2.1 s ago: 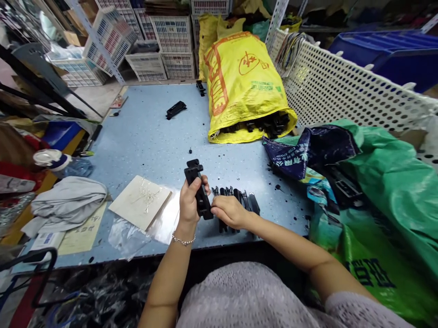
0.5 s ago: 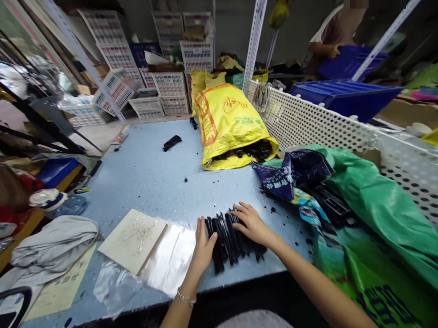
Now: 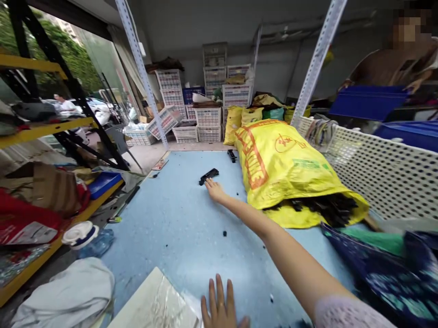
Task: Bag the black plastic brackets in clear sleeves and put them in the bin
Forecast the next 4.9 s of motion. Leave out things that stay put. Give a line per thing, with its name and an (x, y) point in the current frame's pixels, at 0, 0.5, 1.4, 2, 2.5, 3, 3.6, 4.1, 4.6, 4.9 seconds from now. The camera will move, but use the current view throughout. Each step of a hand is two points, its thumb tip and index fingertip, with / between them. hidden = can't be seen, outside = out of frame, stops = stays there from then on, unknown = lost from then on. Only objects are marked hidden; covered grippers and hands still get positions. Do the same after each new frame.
black plastic bracket: (209, 176) (203, 197) outside outside outside outside outside outside outside outside
left hand: (240, 308)/(230, 282) (231, 293)/(222, 273) outside outside outside outside outside outside outside outside
right hand: (211, 190)/(206, 184) (205, 198)/(205, 195) outside outside outside outside outside outside outside outside

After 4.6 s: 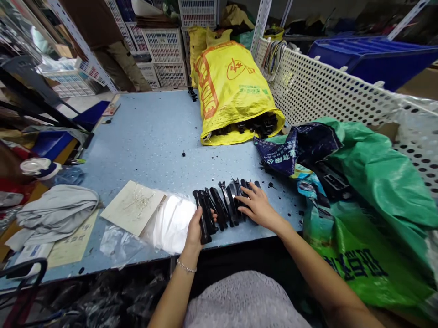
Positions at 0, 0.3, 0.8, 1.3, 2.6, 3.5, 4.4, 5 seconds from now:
black plastic bracket: (204, 215) (205, 216) (192, 214) (190, 212) (172, 237) hidden hidden hidden
black plastic bracket: hidden (216, 204) (216, 204) (216, 204) (216, 204) (208, 208) (180, 212) (171, 216)
clear plastic sleeve: hidden hidden (173, 225) (170, 224) (161, 228) hidden hidden hidden
clear plastic sleeve: hidden hidden hidden hidden hidden (173, 223) (166, 230) (170, 219)
left hand: (201, 207)/(212, 213) (195, 220)/(197, 207) (164, 237)/(153, 231) (178, 232)/(178, 228) (151, 230)/(154, 211) outside (160, 231)/(158, 233) (174, 249)/(179, 223)
right hand: (239, 211)/(233, 200) (211, 236)/(207, 219) (193, 231)/(190, 222) (194, 227)/(190, 221) (186, 232)/(181, 248) (211, 198)/(203, 199) (182, 219)/(178, 221) (179, 238)/(177, 214)

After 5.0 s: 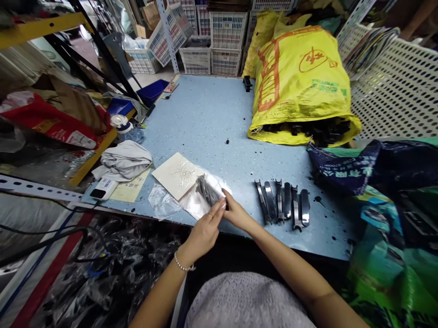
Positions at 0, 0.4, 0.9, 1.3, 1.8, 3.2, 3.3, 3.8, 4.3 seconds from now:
black plastic bracket: (210, 192) (169, 266) hidden hidden hidden hidden hidden hidden hidden
black plastic bracket: (267, 201) (267, 201) (249, 198) (233, 192) (227, 186) hidden hidden hidden hidden
black plastic bracket: (284, 200) (284, 200) (284, 200) (284, 200) (284, 200) (264, 197) (254, 189) (236, 192) (224, 210)
clear plastic sleeve: (210, 194) (168, 266) hidden hidden hidden hidden hidden hidden hidden
left hand: (211, 222)/(223, 200) (158, 268)/(165, 258) (177, 225)/(177, 222) (204, 193)/(207, 196) (198, 196)/(200, 196) (166, 282)/(163, 279) (181, 243)/(178, 249) (207, 198)/(206, 203) (197, 202)/(202, 186)
right hand: (216, 213)/(216, 192) (224, 230)/(210, 216) (260, 197)/(253, 191) (237, 203)/(226, 201) (229, 197)/(223, 197) (271, 199)/(266, 191) (255, 197)/(255, 191) (242, 202)/(231, 199) (229, 225)/(226, 201)

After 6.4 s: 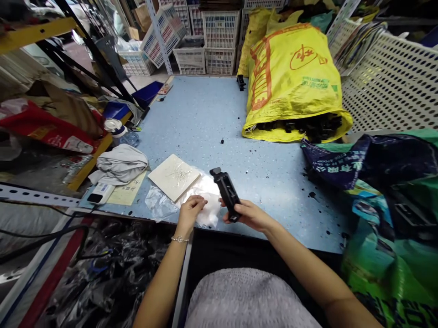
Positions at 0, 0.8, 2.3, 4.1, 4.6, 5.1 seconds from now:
yellow woven sack: (296, 81) (296, 81) (296, 81) (274, 77) (282, 83) (287, 83)
black plastic bracket: (227, 194) (216, 197) (182, 213) hidden hidden hidden
clear plastic sleeve: (207, 204) (209, 211) (189, 202) hidden hidden hidden
left hand: (204, 201)/(204, 204) (207, 205)/(206, 208) (199, 222)/(195, 200) (221, 103)/(224, 107) (217, 123)/(218, 130) (218, 139)/(211, 123)
right hand: (234, 207)/(222, 205) (226, 208)/(216, 208) (196, 222)/(190, 205) unknown

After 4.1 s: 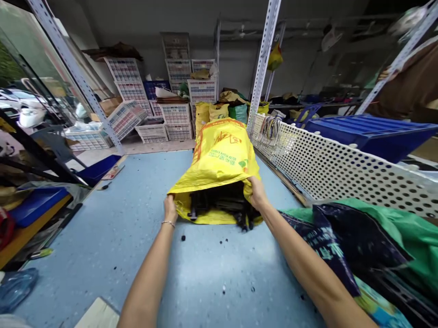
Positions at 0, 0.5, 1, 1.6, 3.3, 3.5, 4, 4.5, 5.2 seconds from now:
yellow woven sack: (220, 162) (229, 177) (231, 186) (225, 193) stops
black plastic bracket: hidden hidden (270, 290) outside outside outside outside hidden hidden
black plastic bracket: hidden hidden hidden hidden hidden hidden (254, 262) outside outside
left hand: (174, 192)/(179, 192) (168, 227)/(171, 233) (172, 248)/(161, 226) outside outside outside outside outside outside

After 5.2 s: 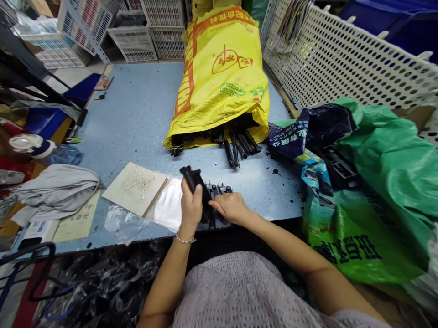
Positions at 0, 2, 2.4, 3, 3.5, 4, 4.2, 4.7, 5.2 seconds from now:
black plastic bracket: hidden (220, 184) (224, 230) (214, 200) (208, 197) stops
black plastic bracket: hidden hidden hidden (243, 158) (183, 204) (204, 199) (203, 199) (191, 200) (213, 193)
left hand: (199, 186)/(189, 174) (196, 180)/(224, 187) (219, 226)/(206, 200) (216, 189)/(207, 171) (184, 200)/(185, 187) (207, 206)/(199, 182) (209, 203)/(199, 183) (193, 193)/(191, 187) unknown
right hand: (211, 199)/(218, 204) (225, 199)/(228, 215) (218, 196)/(222, 206) (256, 168)/(252, 168) (204, 213)/(202, 217) (206, 194)/(201, 177) (210, 184)/(211, 185) (217, 210)/(218, 215) (225, 213)/(222, 197)

